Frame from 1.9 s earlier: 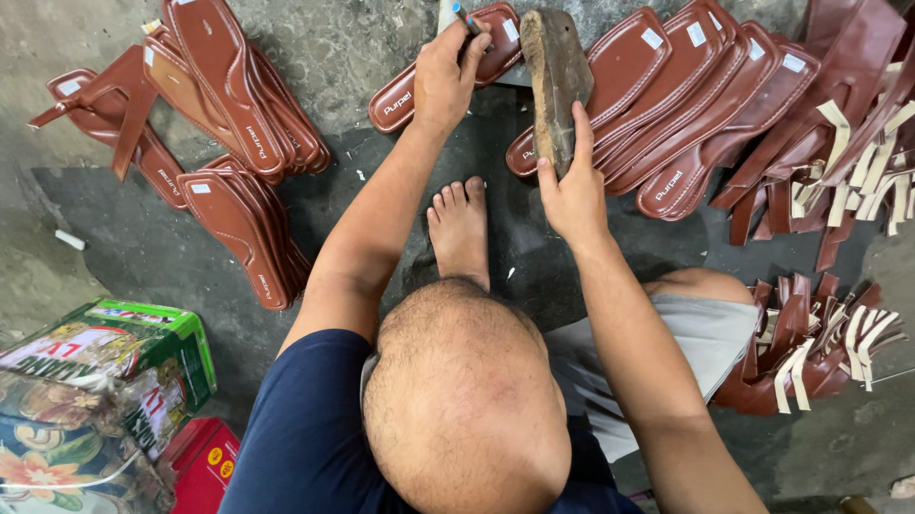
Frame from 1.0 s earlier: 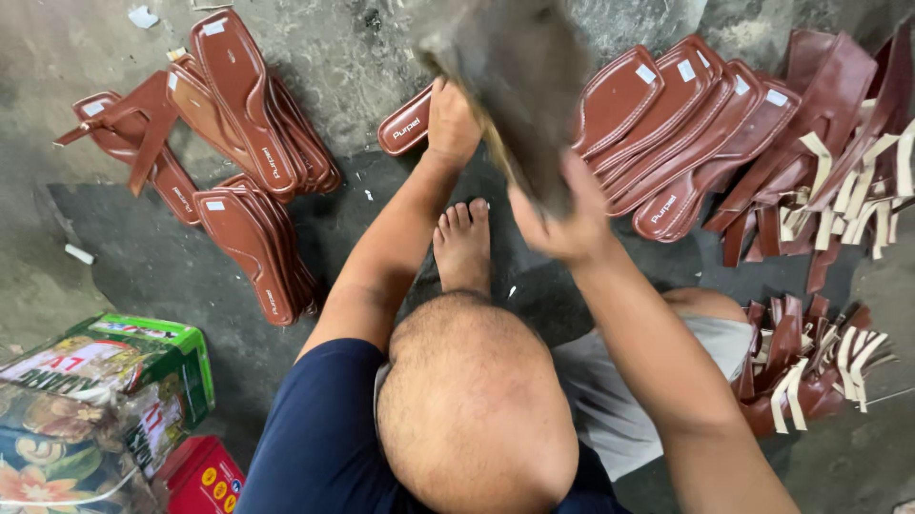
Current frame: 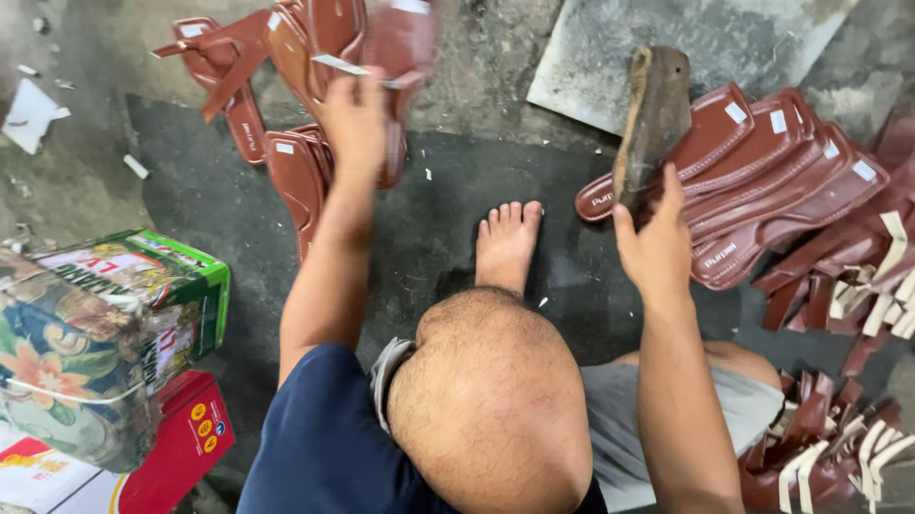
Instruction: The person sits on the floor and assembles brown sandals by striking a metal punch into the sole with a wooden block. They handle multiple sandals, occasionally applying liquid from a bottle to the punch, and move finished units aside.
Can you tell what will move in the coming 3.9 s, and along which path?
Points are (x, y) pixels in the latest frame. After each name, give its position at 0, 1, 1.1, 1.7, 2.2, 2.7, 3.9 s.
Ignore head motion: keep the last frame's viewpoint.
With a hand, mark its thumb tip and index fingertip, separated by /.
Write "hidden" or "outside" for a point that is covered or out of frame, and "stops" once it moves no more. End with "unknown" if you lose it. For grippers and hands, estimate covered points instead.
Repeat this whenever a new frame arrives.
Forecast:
metal punch with blue band: (347, 67) (816, 353) (869, 437) outside outside outside outside
wooden block: (652, 128) (693, 145) stops
brown sandal sole: (400, 64) (378, 154) stops
left hand: (375, 70)/(375, 76) (806, 399)/(837, 357) (866, 496)/(896, 454) outside outside outside outside
right hand: (620, 211)/(678, 165) (813, 466)/(874, 464) outside outside outside outside outside

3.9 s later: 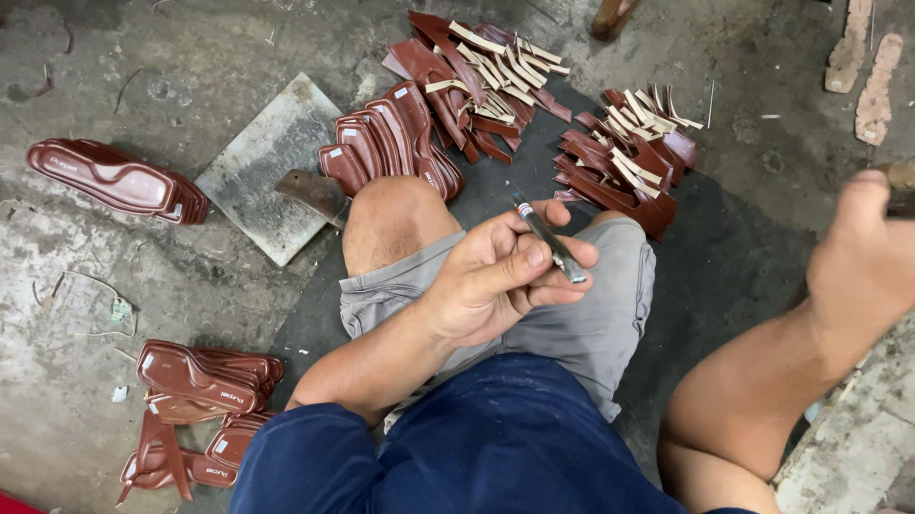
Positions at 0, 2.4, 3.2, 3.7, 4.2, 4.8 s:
metal punch with blue band: (550, 241) (641, 282) (509, 411) stops
oil bottle with yellow cap: hidden hidden (699, 473) (708, 483) (721, 494) (744, 496)
left hand: (536, 244)/(564, 216) (640, 298)/(633, 271) (508, 434)/(488, 417) (507, 436)/(485, 424) (504, 436)/(485, 420) (503, 429)/(486, 415)
right hand: (859, 199)/(860, 188) outside (693, 493)/(721, 448) (707, 513)/(723, 444) outside/(742, 455) outside/(768, 453)

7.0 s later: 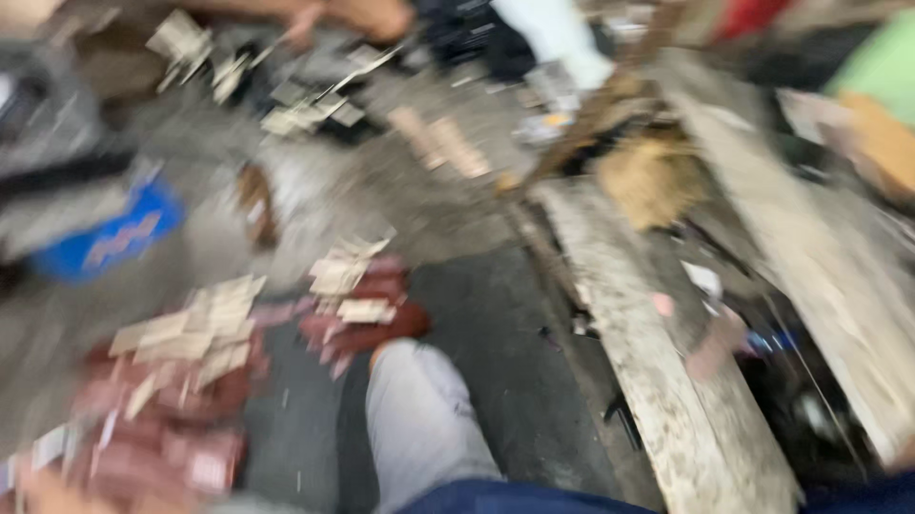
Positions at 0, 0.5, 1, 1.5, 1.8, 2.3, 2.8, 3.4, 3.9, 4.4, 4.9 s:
left hand: (25, 424)/(10, 420) outside outside outside outside outside outside outside outside outside outside
right hand: (711, 257)/(741, 240) (484, 305)/(495, 284) (412, 392)/(417, 371) (376, 440)/(382, 419) (344, 447)/(344, 422) outside outside outside outside outside outside

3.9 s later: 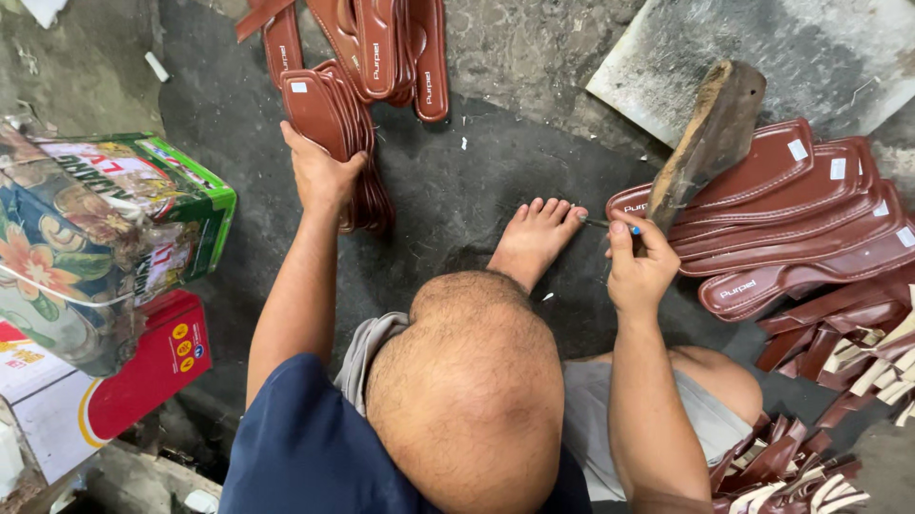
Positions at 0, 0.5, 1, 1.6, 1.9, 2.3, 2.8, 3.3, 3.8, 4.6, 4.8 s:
metal punch with blue band: (615, 227) (626, 227) (630, 226) (609, 217) (611, 220) (648, 215) (611, 80) (598, 55) (612, 54) stops
wooden block: (708, 138) (708, 138) (708, 138) (708, 138) (708, 138) (708, 138) (713, 133) (712, 140) (690, 145) stops
brown sandal sole: (377, 29) (377, 29) (369, 26) (344, 13) stops
brown sandal sole: (317, 128) (530, 64) (539, 62) (539, 62) (557, 40) (617, 107) (610, 110) stops
stack of brown sandal soles: (346, 140) (552, 71) (564, 60) stops
pile of brown sandal soles: (375, 40) (375, 40) (358, 35) (342, 22) stops
left hand: (365, 155)/(276, 122) (538, 111)/(494, 5) (452, 51)/outside (523, 76)/(505, 23) (562, 92)/(556, 29) (613, 200)/(634, 173) (614, 102)/(618, 72) (607, 66)/(604, 42) (622, 70)/(618, 60) (620, 74)/(621, 61) (622, 80)/(626, 58)
right hand: (615, 223)/(616, 212) (620, 223)/(621, 213) (628, 225)/(628, 216) (618, 226)/(620, 215) (618, 227)/(620, 217) (648, 208)/(652, 205) (675, 190)/(719, 192) (656, 207)/(695, 188) (637, 194)/(714, 175) (633, 200)/(721, 178) (637, 199)/(718, 167)

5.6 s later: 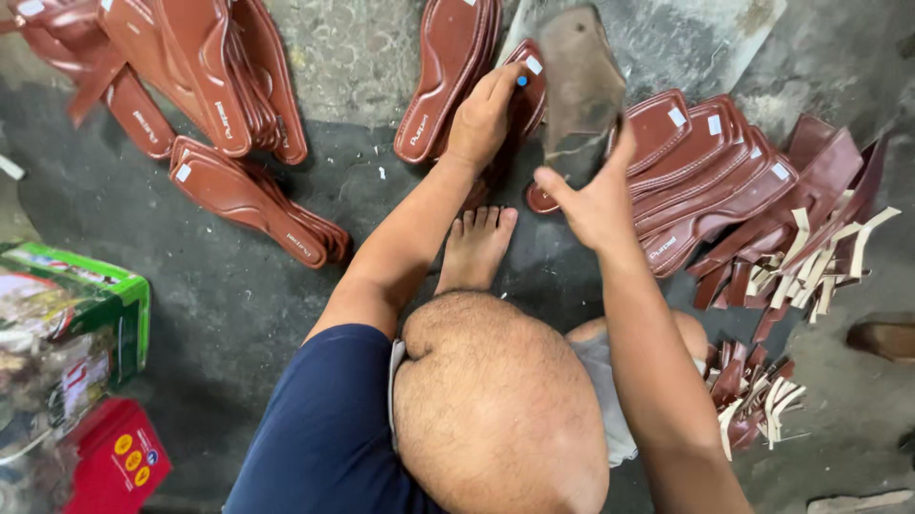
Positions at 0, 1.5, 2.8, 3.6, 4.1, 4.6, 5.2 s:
metal punch with blue band: (520, 81) (502, 49) (536, 66) (536, 66) (528, 48) (527, 51) (532, 58)
wooden block: (579, 94) (577, 119) (595, 127) (611, 106) (588, 132) stops
left hand: (504, 94)/(517, 65) (520, 69)/(521, 55) (537, 80)/(536, 64) (531, 77)/(534, 60) (535, 64)/(533, 55) (537, 69)/(533, 59) (538, 74)/(534, 65)
right hand: (542, 171)/(618, 108) (575, 175)/(611, 131) (583, 185)/(621, 142) (589, 176)/(637, 130) (573, 192)/(613, 148) stops

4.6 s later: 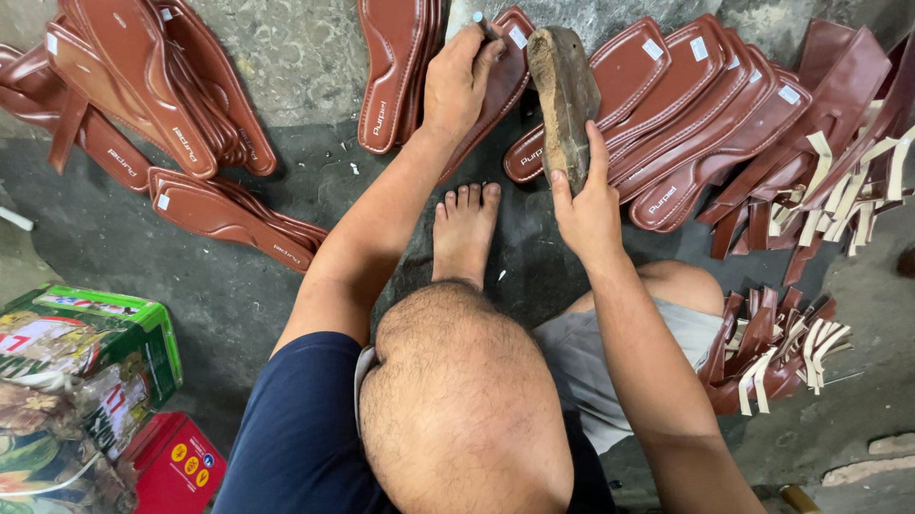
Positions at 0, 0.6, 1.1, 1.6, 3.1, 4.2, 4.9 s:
metal punch with blue band: (485, 27) (493, 34) (498, 41) hidden (383, 57) (483, 29) (495, 40)
wooden block: (563, 107) (566, 106) (563, 108) (554, 76) (577, 100) (563, 98) (558, 100)
brown sandal sole: (490, 91) (493, 88) (493, 91) (487, 105) (261, 66) stops
brown sandal sole: (389, 63) (389, 63) (389, 63) (389, 63) (396, 52) (468, 85) (462, 88)
left hand: (499, 45)/(494, 36) (502, 50)/(496, 41) (504, 55)/(496, 34) (498, 68)/(494, 43) (385, 88)/(371, 77) (494, 45)/(485, 35) (498, 57)/(494, 34)
right hand: (559, 174)/(596, 121) (559, 174)/(598, 120) (560, 173)/(597, 119) (542, 159)/(598, 89) (573, 165)/(613, 117) (562, 167)/(599, 112) (558, 165)/(595, 108)

